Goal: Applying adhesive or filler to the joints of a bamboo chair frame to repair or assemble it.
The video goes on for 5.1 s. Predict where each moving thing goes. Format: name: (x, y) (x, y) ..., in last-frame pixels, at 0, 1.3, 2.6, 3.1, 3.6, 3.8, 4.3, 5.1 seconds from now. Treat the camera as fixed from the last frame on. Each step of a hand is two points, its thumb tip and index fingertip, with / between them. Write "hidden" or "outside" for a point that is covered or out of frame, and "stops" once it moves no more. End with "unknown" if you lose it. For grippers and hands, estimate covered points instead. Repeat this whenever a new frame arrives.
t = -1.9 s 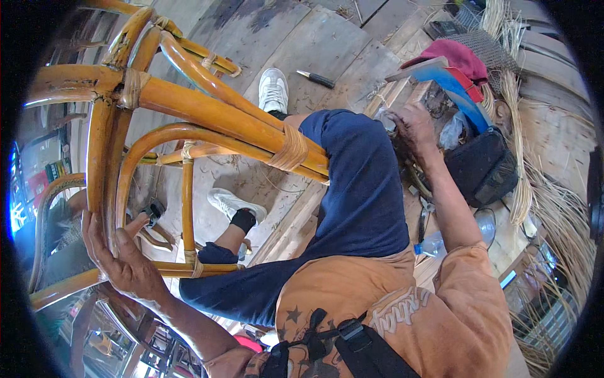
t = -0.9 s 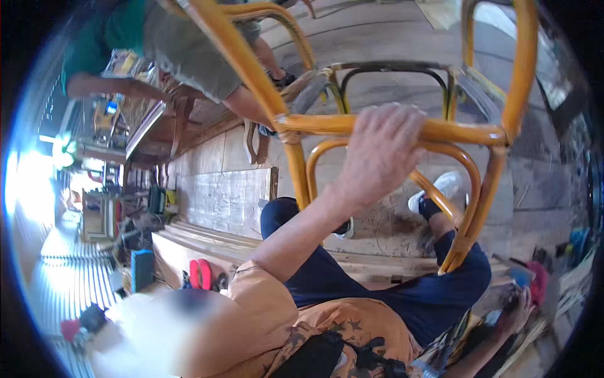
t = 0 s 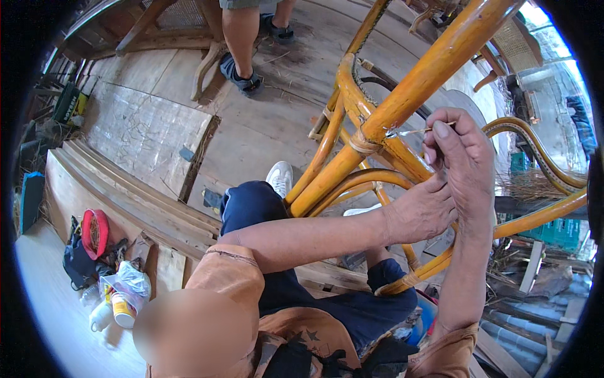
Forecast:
yellow bamboo chair frame: (415, 168) (422, 165) (429, 167) (428, 166) (415, 166) (422, 173) (438, 181) (443, 164)
thin applicator stick: (429, 129) (421, 130) (421, 130) (503, 179) (440, 275) (424, 291) (400, 313) hidden
left hand: (444, 219)/(459, 200) (446, 221)/(467, 208) (447, 222)/(462, 214) (449, 213)/(462, 195) (442, 207)/(455, 189) (444, 209)/(462, 196) (429, 173)/(445, 160) (429, 159)/(439, 137)
right hand: (437, 124)/(430, 120) (428, 123)/(426, 120) (424, 133)/(424, 125) (517, 196)/(513, 192) (460, 319)/(460, 316) (437, 326)/(435, 325) (401, 315)/(403, 313) (389, 297)/(391, 294)

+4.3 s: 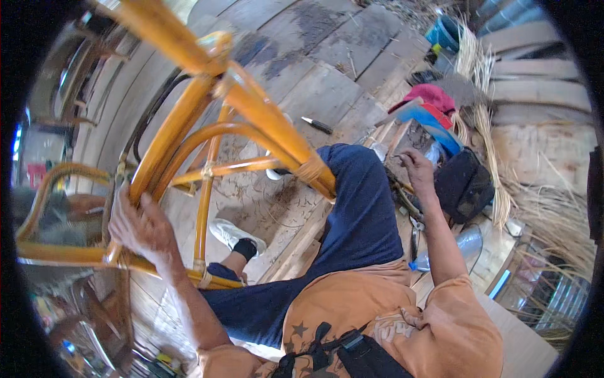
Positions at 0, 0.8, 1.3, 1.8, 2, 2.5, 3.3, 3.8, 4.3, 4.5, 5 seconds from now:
yellow bamboo chair frame: (165, 151) (148, 148) (148, 164) (138, 204) (146, 194) (149, 183) (149, 175) (145, 176) (147, 174) (148, 174) (145, 186)
thin applicator stick: (396, 156) hidden hidden (152, 131) (94, 224) (100, 234) (93, 237) (97, 237) (97, 242) (97, 242) (98, 251)
left hand: (140, 194)/(123, 185) (126, 202)/(110, 193) (142, 203)/(122, 192) (162, 191)/(137, 177) (166, 186)/(140, 169) (166, 183)/(146, 165) (171, 185)/(150, 164) (166, 188)/(146, 168) (169, 187)/(149, 168) (168, 187)/(148, 168) (172, 201)/(154, 179)
right hand: (400, 156)/(400, 152) (377, 156)/(375, 150) (399, 139)/(397, 139) (138, 113)/(142, 104) (80, 219)/(80, 210) (96, 232)/(95, 230) (95, 239)/(91, 236) (99, 236)/(94, 237) (100, 242)/(94, 242) (100, 241)/(94, 243) (100, 249)/(94, 253)

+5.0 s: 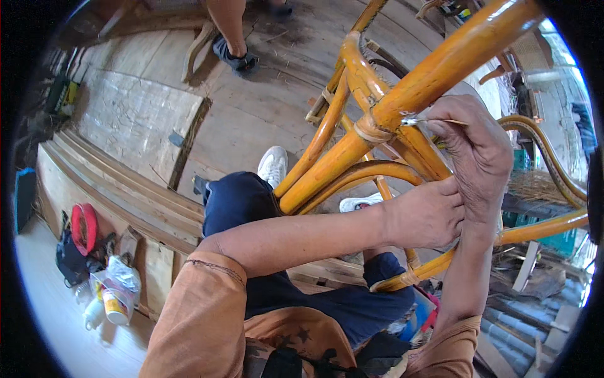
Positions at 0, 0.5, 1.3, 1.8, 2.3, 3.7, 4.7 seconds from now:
yellow bamboo chair frame: (425, 159) (452, 180) (433, 167) stops
thin applicator stick: (432, 119) (419, 123) (391, 131) (378, 127) (378, 126) (382, 116) (383, 125)
left hand: (442, 231)/(463, 219) (420, 129)/(436, 106) (378, 137)/(387, 125) (349, 137)/(360, 127) (356, 135)/(366, 126) (362, 121)/(374, 108) (369, 135)/(370, 120)
right hand: (432, 125)/(435, 112) (419, 129)/(428, 106) (422, 182)/(442, 170) (420, 180)/(442, 167) (418, 179)/(439, 170) (416, 179)/(438, 169) (420, 176)/(439, 169)

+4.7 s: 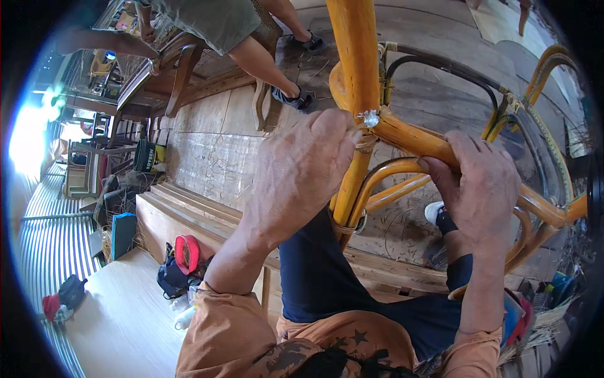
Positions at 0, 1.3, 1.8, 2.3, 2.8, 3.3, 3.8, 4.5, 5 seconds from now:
yellow bamboo chair frame: (434, 146) (438, 148) (439, 146) (434, 166) (427, 161) (426, 146) (431, 143) (450, 150) (450, 150)
thin applicator stick: (359, 127) (365, 126) hidden hidden hidden (394, 53) (378, 95) (454, 77) (437, 72)
left hand: (349, 140)/(344, 127) (351, 138)/(349, 124) (362, 122)/(361, 105) (350, 130)/(349, 118) (371, 113)/(362, 111) (376, 102)/(379, 85) (376, 92)/(373, 88) (440, 61)/(437, 36) (453, 214)/(479, 171)
right hand: (431, 160)/(452, 145) (431, 161)/(452, 145) (433, 161)/(451, 144) (428, 176)/(451, 152) (429, 173)/(450, 153) (431, 162)/(449, 152) (433, 158)/(449, 151) (455, 68)/(452, 31) (449, 63)/(439, 49)

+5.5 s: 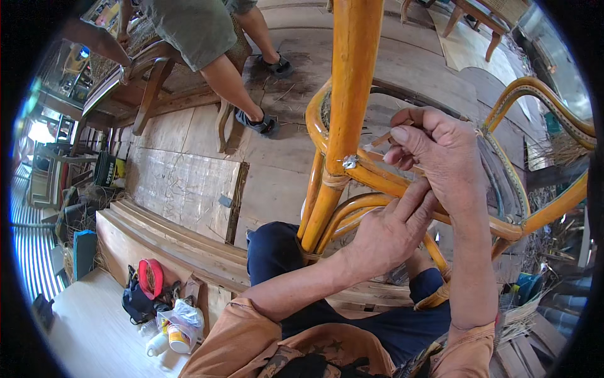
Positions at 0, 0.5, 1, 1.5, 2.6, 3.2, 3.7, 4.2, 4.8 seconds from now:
yellow bamboo chair frame: (411, 191) (404, 194) (403, 194) (406, 196) (409, 194) (414, 181) (418, 178) (420, 175) (427, 170)
thin applicator stick: (387, 137) (374, 146) (377, 149) (378, 153) (381, 166) (373, 163) (372, 161) (372, 158) (377, 153)
left hand: (418, 224)/(432, 188) (419, 221)/(430, 191) (421, 227)/(430, 202) (419, 230)/(429, 208) (417, 232)/(429, 208) (426, 233)/(437, 214) (429, 234)/(434, 216) (432, 230)/(440, 213) (435, 228)/(438, 214)
right hand: (398, 128)/(393, 126) (384, 135)/(380, 137) (385, 147)/(382, 146) (385, 157)/(382, 150) (392, 167)/(388, 157) (382, 172)/(375, 161) (380, 164)/(380, 155) (386, 164)/(373, 154) (389, 154)/(384, 145)

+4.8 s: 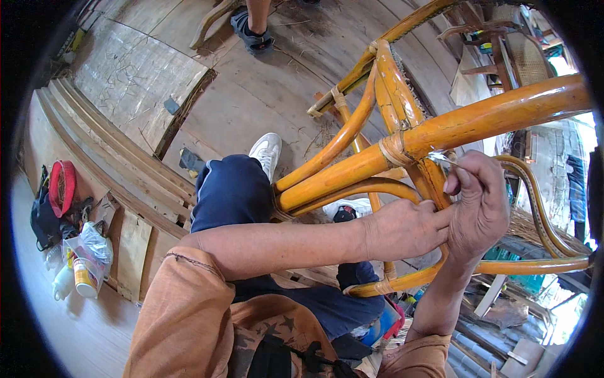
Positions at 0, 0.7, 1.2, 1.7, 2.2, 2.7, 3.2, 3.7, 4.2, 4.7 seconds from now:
left hand: (428, 239)/(435, 228) (426, 241)/(436, 229) (428, 241)/(439, 226) (430, 239)/(445, 222) (428, 240)/(445, 223) (429, 238)/(445, 222) (429, 242)/(441, 226) (425, 242)/(434, 231) (426, 236)/(446, 225) (428, 237)/(450, 225)
right hand: (462, 170)/(462, 160) (461, 166)/(462, 158) (466, 167)/(467, 160) (464, 164)/(465, 157) (459, 159)/(457, 153) (466, 166)/(468, 157) (457, 166)/(460, 157) (450, 167)/(451, 153) (461, 166)/(462, 157) (462, 167)/(464, 159)

